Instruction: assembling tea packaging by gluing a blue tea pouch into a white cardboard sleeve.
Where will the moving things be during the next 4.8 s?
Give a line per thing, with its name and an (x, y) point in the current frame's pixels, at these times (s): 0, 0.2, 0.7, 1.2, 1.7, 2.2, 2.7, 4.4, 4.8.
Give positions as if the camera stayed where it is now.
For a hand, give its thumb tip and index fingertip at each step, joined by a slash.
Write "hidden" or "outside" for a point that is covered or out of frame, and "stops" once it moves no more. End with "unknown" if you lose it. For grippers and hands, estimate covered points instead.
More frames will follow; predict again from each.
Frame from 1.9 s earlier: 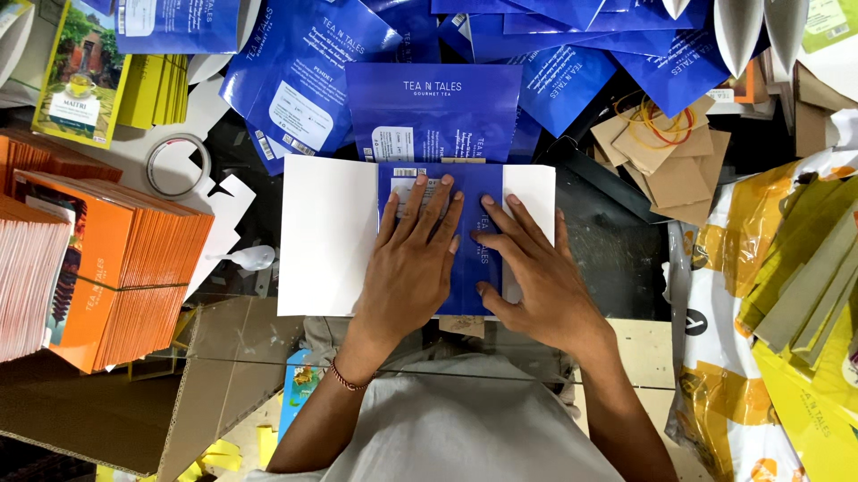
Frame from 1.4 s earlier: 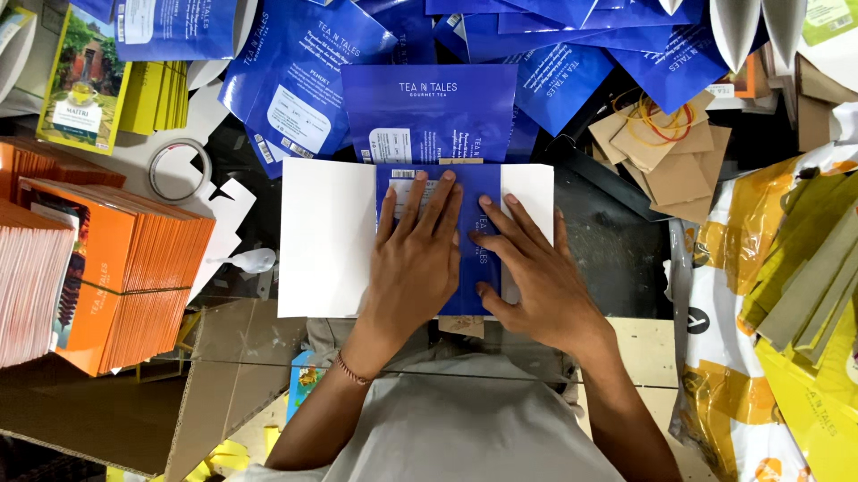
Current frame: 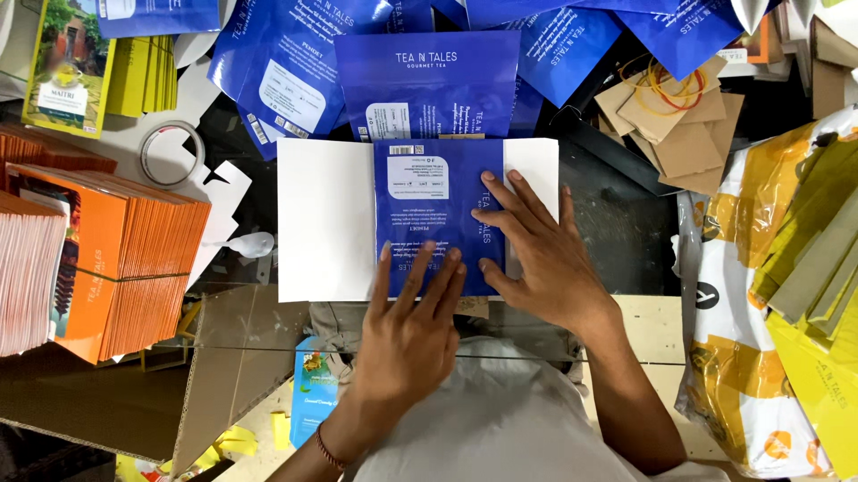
blue tea packaging sleeve: (438, 218) (440, 219) (439, 215) (450, 216) (435, 223) (434, 196) (416, 160) hidden outside
brown cardboard strip: (472, 307) (472, 307) (472, 307) (472, 307) (472, 307) (472, 307) (470, 303) (555, 268) (555, 270)
left hand: (453, 318)/(465, 265) (451, 343)/(468, 290) (452, 262)/(466, 205) (454, 203)/(465, 144) (413, 171)/(398, 137) (361, 152)/(348, 154) (294, 132)/(303, 160) unknown
right hand: (483, 263)/(473, 220) (482, 261)/(473, 221) (482, 259)/(472, 218) (482, 261)/(473, 223) (487, 264)/(475, 216) (498, 295)/(551, 228) (475, 304)/(485, 259) (562, 273)/(563, 276) (558, 274)/(561, 278)

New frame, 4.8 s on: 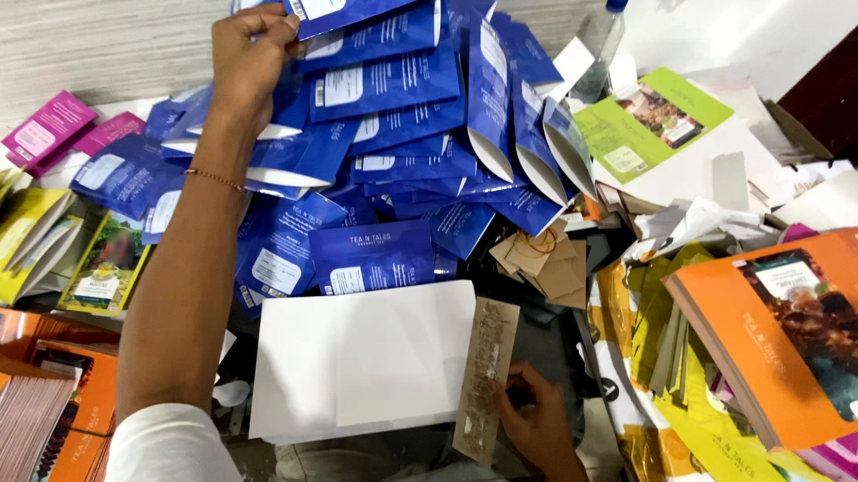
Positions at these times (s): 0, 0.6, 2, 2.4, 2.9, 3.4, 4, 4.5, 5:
blue tea packaging sleeve: (349, 11) (355, 49) hidden hidden hidden hidden hidden hidden hidden
blue tea packaging sleeve with white inside: (365, 359) (365, 359) (365, 359) (372, 354) (364, 349) (346, 354) stops
brown cardboard strip: (487, 380) (472, 384) (405, 348) (403, 345) (403, 346) (404, 345) (391, 353) stops
left hand: (296, 17)/(301, 32) (295, 51)/(298, 56) (386, 331)/(384, 309) (382, 332)/(379, 308) (382, 331)/(379, 309) (385, 328)/(383, 305) (373, 364)/(381, 332) (386, 371)/(391, 327) (389, 369)/(392, 326)
right hand: (489, 383)/(494, 387) (476, 389)/(482, 393) (448, 372)/(481, 324) (470, 351)/(481, 347) (472, 343)/(452, 310) (427, 350)/(415, 306) (418, 352)/(397, 316) (418, 356)/(399, 319) (416, 356)/(399, 323)

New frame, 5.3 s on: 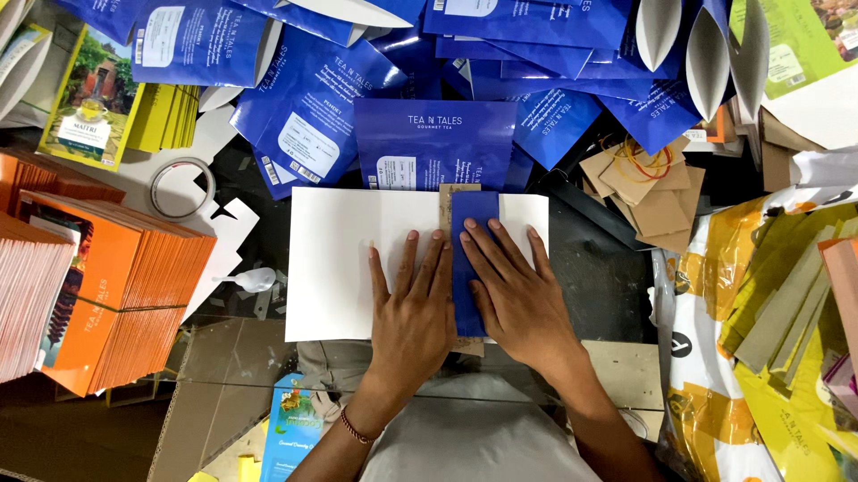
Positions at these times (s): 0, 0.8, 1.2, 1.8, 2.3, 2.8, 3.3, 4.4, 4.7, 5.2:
small white glue bottle: (255, 278) (246, 281) (215, 280) (393, 327) (398, 327) (399, 326) (400, 326) (407, 257) (408, 247) (406, 223)
left hand: (442, 292)/(452, 242) (250, 298)/(210, 275) (239, 280)/(226, 267) (417, 329)/(414, 315) (418, 327)/(416, 312) (419, 327)/(418, 312) (419, 326)/(418, 312) (430, 257)/(423, 244) (430, 241)/(424, 232) (428, 216)/(420, 211)
right hand: (473, 279)/(458, 238) (471, 293)/(455, 237) (475, 307)/(470, 252) (472, 314)/(474, 263) stops

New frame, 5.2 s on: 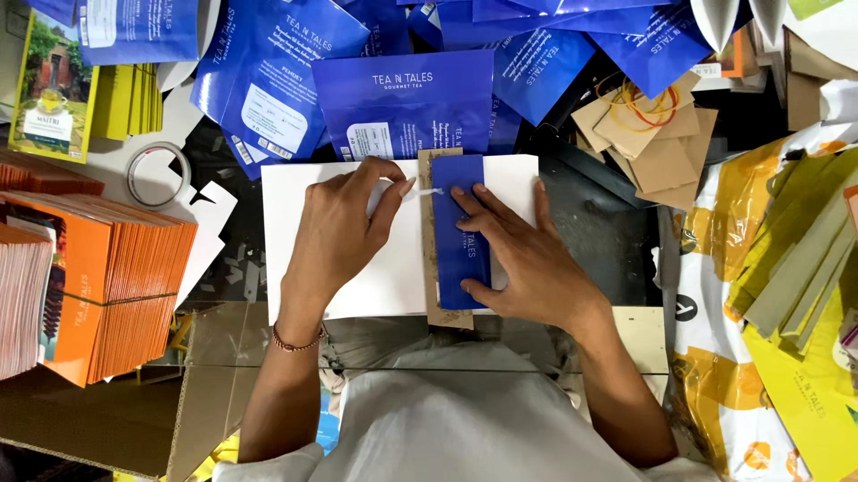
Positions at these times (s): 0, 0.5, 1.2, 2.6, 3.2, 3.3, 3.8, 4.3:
small white glue bottle: (383, 193) (380, 178) (386, 212) (390, 173) (390, 225) (394, 237) (383, 285) (199, 253)
left hand: (403, 184)/(396, 180) (400, 165)/(390, 159) (407, 205)/(396, 196) (408, 157)/(403, 152) (407, 211)/(403, 208) (407, 223)/(404, 221) (394, 273)/(395, 268) (225, 255)/(209, 239)

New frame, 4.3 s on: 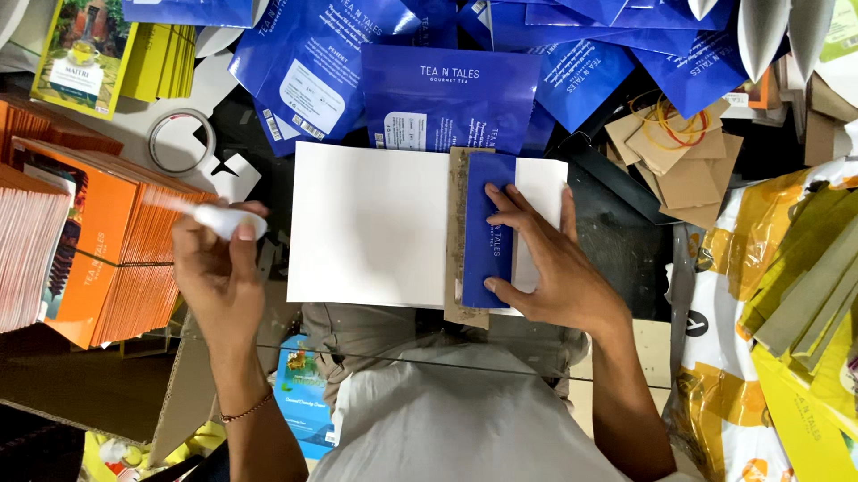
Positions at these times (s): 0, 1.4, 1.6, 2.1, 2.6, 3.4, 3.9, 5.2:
blue tea packaging sleeve with white inside: (402, 226) (405, 228) (405, 226) (439, 227) (452, 228) stops
small white glue bottle: (228, 221) (263, 238) stops
left hand: (253, 226)/(239, 208) (273, 276)/(275, 315) (281, 275)/(279, 301) (371, 210)/(375, 168) (467, 231)/(468, 178) (466, 237)/(475, 189) (464, 261)/(478, 224) (467, 315)/(475, 279)

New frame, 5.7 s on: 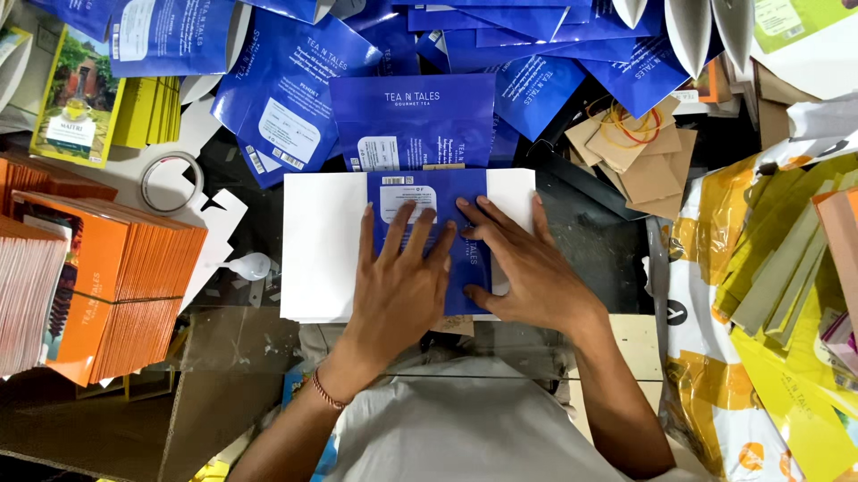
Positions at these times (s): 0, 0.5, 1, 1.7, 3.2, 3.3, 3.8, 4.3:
blue tea packaging sleeve with white inside: (429, 244) (431, 243) (434, 243) (430, 242) (424, 282) (426, 285) outside outside
brown cardboard strip: (456, 325) (456, 325) (456, 325) (456, 325) (473, 352) (506, 347) (491, 244) (460, 255)
left hand: (444, 259)/(451, 229) (443, 221)/(450, 191) (445, 202)/(450, 172) (450, 298)/(452, 264) (373, 213)/(349, 213) (355, 219)/(329, 228) (97, 11)/(76, 16) outside
right hand: (463, 293)/(463, 241) (468, 294)/(463, 242) (467, 293)/(465, 241) (466, 292)/(463, 236) (491, 353)/(490, 347) (512, 357)/(516, 350) (563, 314)/(566, 317) (526, 299)/(521, 298)

